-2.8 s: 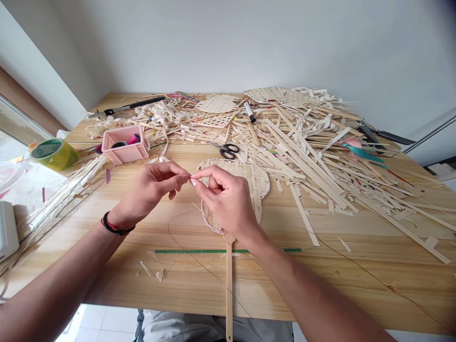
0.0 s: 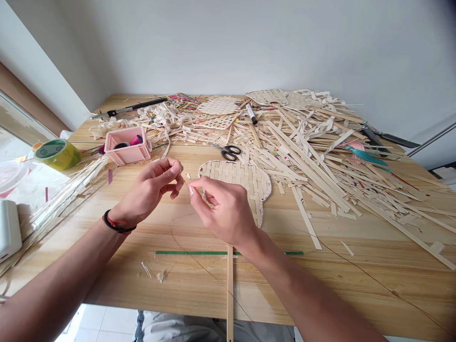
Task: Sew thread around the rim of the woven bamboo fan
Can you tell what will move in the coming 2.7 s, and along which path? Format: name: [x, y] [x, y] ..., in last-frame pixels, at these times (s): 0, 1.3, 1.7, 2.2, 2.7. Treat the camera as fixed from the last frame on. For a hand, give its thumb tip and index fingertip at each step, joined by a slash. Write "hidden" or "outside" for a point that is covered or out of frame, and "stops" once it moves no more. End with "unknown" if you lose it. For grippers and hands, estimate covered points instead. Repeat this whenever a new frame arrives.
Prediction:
left hand: [183, 167]/[177, 178] [182, 165]/[173, 170] [190, 172]/[179, 179] [179, 161]/[184, 169] [199, 183]/[198, 188]
right hand: [194, 189]/[189, 197] [199, 186]/[197, 194] [204, 179]/[203, 189] stops

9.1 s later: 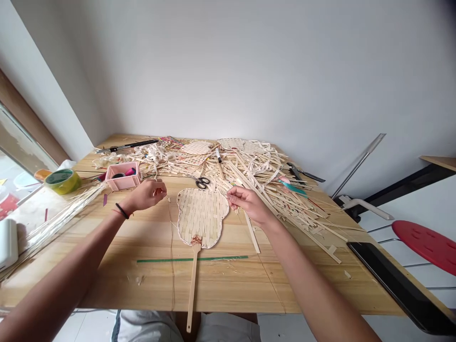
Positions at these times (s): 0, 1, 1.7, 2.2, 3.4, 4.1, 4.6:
woven bamboo fan with handle: [201, 217] [207, 228] [215, 200] [197, 179] [192, 182] [175, 171] [207, 176]
long brown thread: [262, 264] [246, 249] [261, 257] [250, 249] [247, 249] [239, 243] [239, 236]
sewing needle: hidden hidden hidden hidden [211, 218] [216, 209] hidden
left hand: [167, 194]/[165, 198] [184, 197]/[181, 190] [204, 226]/[200, 236] [195, 212]/[197, 223] [196, 218]/[190, 228] [184, 193]/[191, 207] [177, 196]/[173, 176]
right hand: [223, 197]/[227, 201] [225, 198]/[228, 203] [243, 186]/[246, 190] [236, 195]/[239, 200] [214, 216]/[214, 223] [219, 207]/[221, 214] [240, 195]/[239, 200]

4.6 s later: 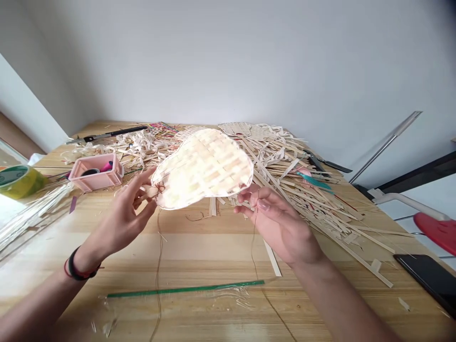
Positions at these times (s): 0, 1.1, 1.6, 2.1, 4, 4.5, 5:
woven bamboo fan with handle: [203, 171] [196, 208] [188, 189] [191, 207] [200, 204] [200, 204] [208, 189]
long brown thread: [256, 271] [260, 278] [248, 283] [249, 281] [257, 291] [262, 302] [268, 302]
left hand: [160, 201]/[157, 171] [161, 203]/[167, 211] [178, 215]/[186, 231] [167, 208]/[176, 217] unknown
right hand: [255, 201]/[252, 208] [241, 199]/[240, 207] [226, 210]/[223, 215] [228, 210]/[226, 215] [223, 213]/[223, 217] [224, 213]/[223, 215] [235, 204]/[231, 206]

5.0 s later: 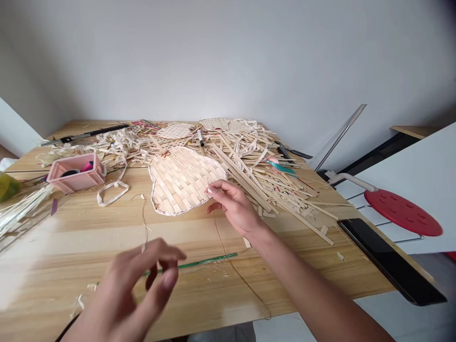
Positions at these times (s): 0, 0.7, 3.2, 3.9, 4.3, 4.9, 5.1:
woven bamboo fan with handle: [184, 180] [170, 183] [172, 197] [173, 198] [157, 203] [176, 207] [181, 188]
long brown thread: [232, 264] [223, 257] [215, 241] [224, 252] [218, 249] [223, 251] [226, 250]
sewing needle: hidden hidden hidden hidden hidden [205, 191] [208, 182]
left hand: [175, 267]/[182, 256] [175, 209]/[171, 224] [167, 208]/[170, 225] [154, 203]/[160, 223] [171, 219]/[171, 239] [173, 225]/[182, 220] [178, 223]/[182, 241]
right hand: [206, 191]/[206, 193] [195, 206]/[195, 211] [243, 209]/[243, 227] [206, 192]/[203, 194] [195, 207]/[196, 213] [210, 188]/[209, 192] [215, 182]/[214, 183]

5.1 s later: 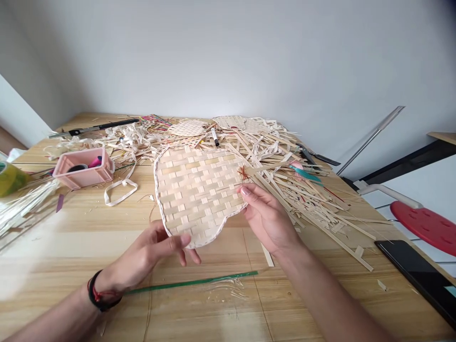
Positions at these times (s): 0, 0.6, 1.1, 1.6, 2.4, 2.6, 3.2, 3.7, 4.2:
woven bamboo fan with handle: [198, 193] [172, 186] [124, 183] [158, 189] [157, 184] [156, 183] [155, 186] [157, 188] [157, 190]
long brown thread: [252, 274] [243, 273] [252, 293] [254, 299] [256, 303] [256, 303] [257, 309] [256, 313] [260, 320]
sewing needle: [229, 187] [211, 194] [199, 228] [202, 234] [200, 232] [200, 232] [199, 237] [196, 237] [195, 238]
left hand: [195, 236]/[198, 255] [199, 244]/[203, 251] [162, 212]/[181, 232] [183, 212]/[193, 231] [195, 230]/[185, 254] [196, 234]/[189, 253] [198, 233]/[192, 239] [197, 237]/[202, 229] [195, 238]/[204, 224]
right hand: [240, 189]/[235, 189] [227, 202]/[223, 204] [211, 228]/[207, 235] [215, 236]/[214, 247] [214, 234]/[208, 243] [214, 234]/[209, 245] [213, 239]/[207, 251] [207, 238]/[204, 249] [204, 240]/[200, 253]

